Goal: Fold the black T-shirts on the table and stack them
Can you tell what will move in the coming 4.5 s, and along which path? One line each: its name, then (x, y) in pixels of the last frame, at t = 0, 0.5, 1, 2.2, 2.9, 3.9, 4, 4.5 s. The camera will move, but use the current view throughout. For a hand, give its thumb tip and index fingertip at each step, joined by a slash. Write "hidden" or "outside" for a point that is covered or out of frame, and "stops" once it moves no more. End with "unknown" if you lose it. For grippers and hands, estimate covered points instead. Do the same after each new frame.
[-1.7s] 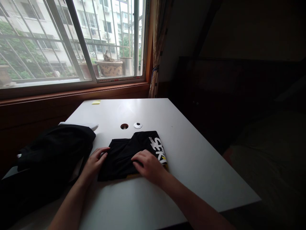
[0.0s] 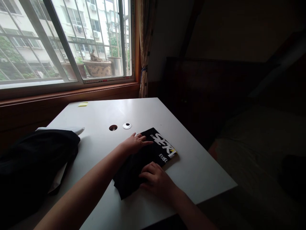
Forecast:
black T-shirt with white and yellow print: (142, 160) (141, 159) (141, 159) (142, 160) (140, 161) (137, 160) (136, 160) (137, 164)
left hand: (139, 146)/(154, 143) (128, 142)/(141, 135) (118, 141)/(124, 142) (141, 166)/(143, 151) (112, 153)/(113, 145) (110, 147)/(110, 141) (109, 146)/(109, 140) (119, 154)/(125, 149)
right hand: (140, 186)/(140, 177) (140, 183)/(139, 180) (145, 178)/(143, 178) (153, 152)/(151, 141) (151, 168)/(149, 152) (125, 193)/(123, 190) (124, 191)/(122, 189) (135, 166)/(130, 165)

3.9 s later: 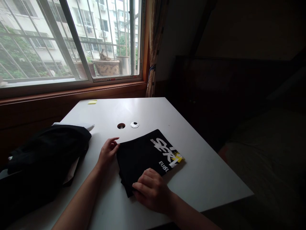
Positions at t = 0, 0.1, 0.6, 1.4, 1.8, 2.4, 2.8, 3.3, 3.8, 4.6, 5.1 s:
black T-shirt with white and yellow print: (146, 160) (145, 160) (145, 163) (145, 164) (145, 164) (145, 164) (145, 164) (152, 160) (154, 161) (153, 161) (156, 163)
left hand: (120, 144)/(119, 139) (119, 144)/(118, 138) (128, 152)/(134, 147) (137, 158)/(138, 145) (137, 158)/(138, 145) (135, 157)/(137, 145) (125, 150)/(126, 141) (129, 158)/(132, 152) (132, 185)/(138, 182) (135, 160)/(134, 146) (141, 170)/(144, 161)
right hand: (135, 191)/(133, 188) (135, 189)/(133, 187) (144, 165)/(139, 163) (156, 137)/(156, 130) (153, 157)/(150, 145) (171, 148)/(169, 142) (177, 155)/(179, 156) (175, 142)/(177, 143) (159, 131)/(159, 130) (170, 154)/(169, 147) (180, 155)/(176, 148)

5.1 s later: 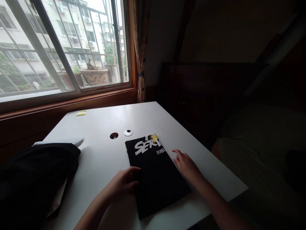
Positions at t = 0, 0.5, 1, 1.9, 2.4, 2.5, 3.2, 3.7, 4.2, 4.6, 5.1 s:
left hand: (138, 183)/(140, 172) (137, 191)/(141, 189) (118, 155)/(120, 153) (119, 150)/(121, 151) (129, 156)/(131, 148) (128, 156)/(131, 148) (128, 161)/(134, 157) (127, 158)/(133, 155) (126, 157)/(132, 153) stops
right hand: (176, 159)/(171, 153) (151, 173)/(145, 161) (150, 173)/(145, 161) (151, 173)/(146, 162) (155, 167)/(152, 155) (162, 162)/(160, 152) (140, 152)/(139, 142) (147, 152)/(146, 141) (138, 224)/(125, 211) (138, 188)/(135, 170) (144, 181)/(141, 165)

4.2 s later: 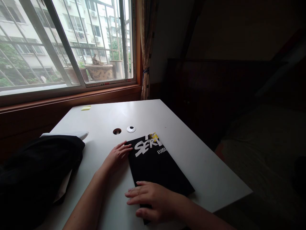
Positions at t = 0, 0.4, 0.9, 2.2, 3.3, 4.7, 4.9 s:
black T-shirt with white and yellow print: (154, 172) (154, 172) (154, 172) (154, 172) (173, 160) (194, 147) (194, 146)
left hand: (128, 152)/(134, 149) (128, 152)/(133, 149) (128, 152)/(133, 149) (128, 152)/(133, 149) (119, 146)/(121, 140) (122, 149)/(126, 147) (123, 149)/(126, 147)
right hand: (138, 216)/(126, 203) (139, 182)/(136, 166) (145, 177)/(143, 161) (163, 161)/(164, 150) (148, 167)/(147, 155) (175, 155)/(176, 144) (177, 156)/(175, 146)

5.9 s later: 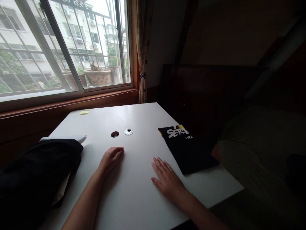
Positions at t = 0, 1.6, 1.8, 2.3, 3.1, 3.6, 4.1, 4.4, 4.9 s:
black T-shirt with grey Nike logo: (38, 173) (33, 175) (55, 180) (95, 198) (144, 175) (127, 184) (124, 186) (124, 185) (128, 182)
left hand: (120, 151)/(124, 149) (63, 176)/(64, 169) (110, 177)/(113, 174) (149, 182)/(154, 173) (108, 187)/(110, 188) (96, 180)/(98, 169) (87, 180)/(90, 180) (97, 181)/(97, 164) (128, 167)/(129, 168)
right hand: (154, 178)/(152, 164) (160, 173)/(152, 170) (158, 176)/(151, 171) (152, 179)/(149, 176) (185, 138)/(183, 134) (164, 150)/(163, 150) (146, 182)/(145, 184) (150, 156)/(149, 156) (154, 155)/(153, 155)

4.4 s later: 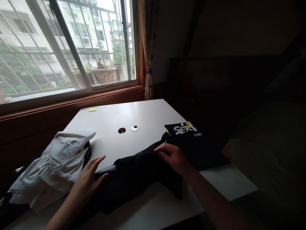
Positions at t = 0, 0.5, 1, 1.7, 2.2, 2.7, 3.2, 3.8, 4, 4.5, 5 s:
black T-shirt with grey Nike logo: (131, 179) (135, 177) (134, 177) (128, 175) (130, 177) (126, 165) (123, 160) (123, 161) (123, 161) (129, 166) (129, 166)
left hand: (107, 174)/(107, 158) (136, 163)/(136, 164) (126, 164)/(130, 163) (95, 148)/(94, 144) (116, 170)/(117, 164) (104, 152)/(107, 148) (109, 154)/(110, 146) (98, 198)/(103, 181) (100, 206)/(106, 182) (103, 202)/(109, 189) (94, 214)/(101, 192)
right hand: (158, 152)/(156, 153) (161, 151)/(160, 152) (189, 159)/(180, 151) (177, 146)/(178, 138) (186, 151)/(180, 148) (184, 125)/(181, 121) (144, 150)/(139, 143) (141, 169)/(142, 167) (157, 162)/(159, 162) (172, 170)/(172, 171) (160, 177)/(154, 164)

